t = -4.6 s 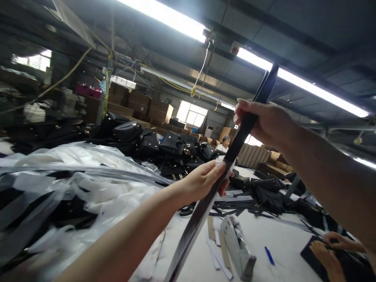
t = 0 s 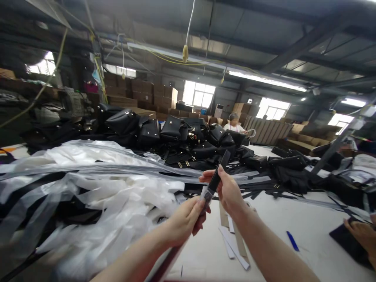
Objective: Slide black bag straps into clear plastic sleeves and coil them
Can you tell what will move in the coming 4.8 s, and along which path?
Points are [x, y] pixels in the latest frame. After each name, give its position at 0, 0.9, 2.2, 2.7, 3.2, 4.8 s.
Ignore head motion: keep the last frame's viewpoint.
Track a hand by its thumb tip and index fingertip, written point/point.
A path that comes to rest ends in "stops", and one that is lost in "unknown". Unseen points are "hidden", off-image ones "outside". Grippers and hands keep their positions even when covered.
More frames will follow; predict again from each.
black strap in clear plastic sleeve: [179, 244] [184, 241] hidden [198, 217] [193, 222] hidden
black strap in clear plastic sleeve: [176, 244] [179, 243] hidden [197, 203] [188, 211] [211, 221]
left hand: [206, 198]/[208, 214] [216, 178]/[215, 193] unknown
right hand: [221, 164]/[206, 173] [223, 156]/[218, 152] unknown

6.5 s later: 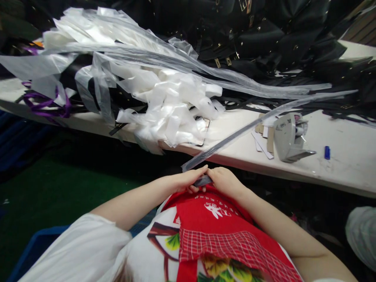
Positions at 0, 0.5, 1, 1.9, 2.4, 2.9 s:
black strap in clear plastic sleeve: [203, 181] [214, 157] [237, 162] [236, 150] [235, 155] [225, 147]
left hand: [210, 163]/[207, 187] [219, 147]/[224, 143] [232, 164]/[230, 178] [233, 136]/[241, 156] unknown

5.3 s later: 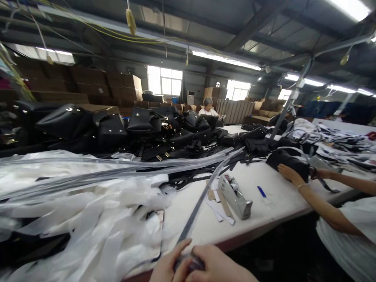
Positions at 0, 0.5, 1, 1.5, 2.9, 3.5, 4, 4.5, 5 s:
black strap in clear plastic sleeve: [190, 264] outside outside outside outside outside outside outside outside
small white paper strip: hidden hidden [222, 198] [222, 199] outside outside outside outside outside
right hand: [190, 281]/[190, 272] [199, 281]/[202, 281] [224, 213]/[225, 214] [224, 210]/[225, 212] outside outside outside outside outside

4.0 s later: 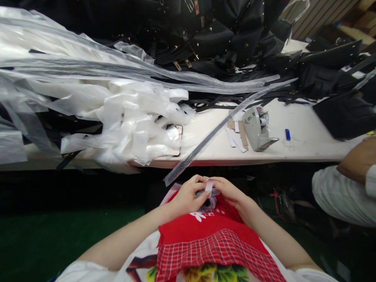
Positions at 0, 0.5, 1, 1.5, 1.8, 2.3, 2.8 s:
black strap in clear plastic sleeve: [206, 199] [210, 199] [212, 199] [210, 200] [208, 190] [210, 189] [215, 191]
small white paper strip: [209, 188] [209, 189] [213, 192] [213, 196] [214, 183] [214, 185] [220, 187]
left hand: [210, 193]/[212, 198] [208, 189]/[209, 193] [211, 193]/[210, 191] [217, 202]/[212, 193] [213, 179]/[212, 175] [215, 181]/[212, 176] [220, 182]/[216, 180]
right hand: [207, 180]/[205, 185] [207, 181]/[211, 190] [212, 191]/[212, 195] [213, 191]/[208, 191] [218, 195]/[209, 179] [281, 132]/[274, 137] [273, 134]/[270, 139]

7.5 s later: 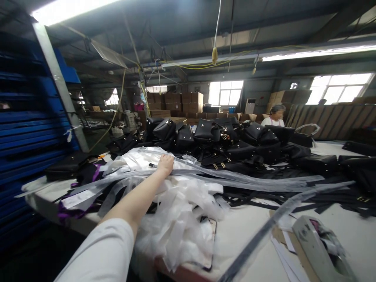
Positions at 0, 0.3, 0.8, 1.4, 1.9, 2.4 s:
black strap in clear plastic sleeve: [176, 162] [180, 160] [202, 204] hidden outside outside
left hand: [177, 164]/[175, 159] [186, 160]/[183, 157] unknown

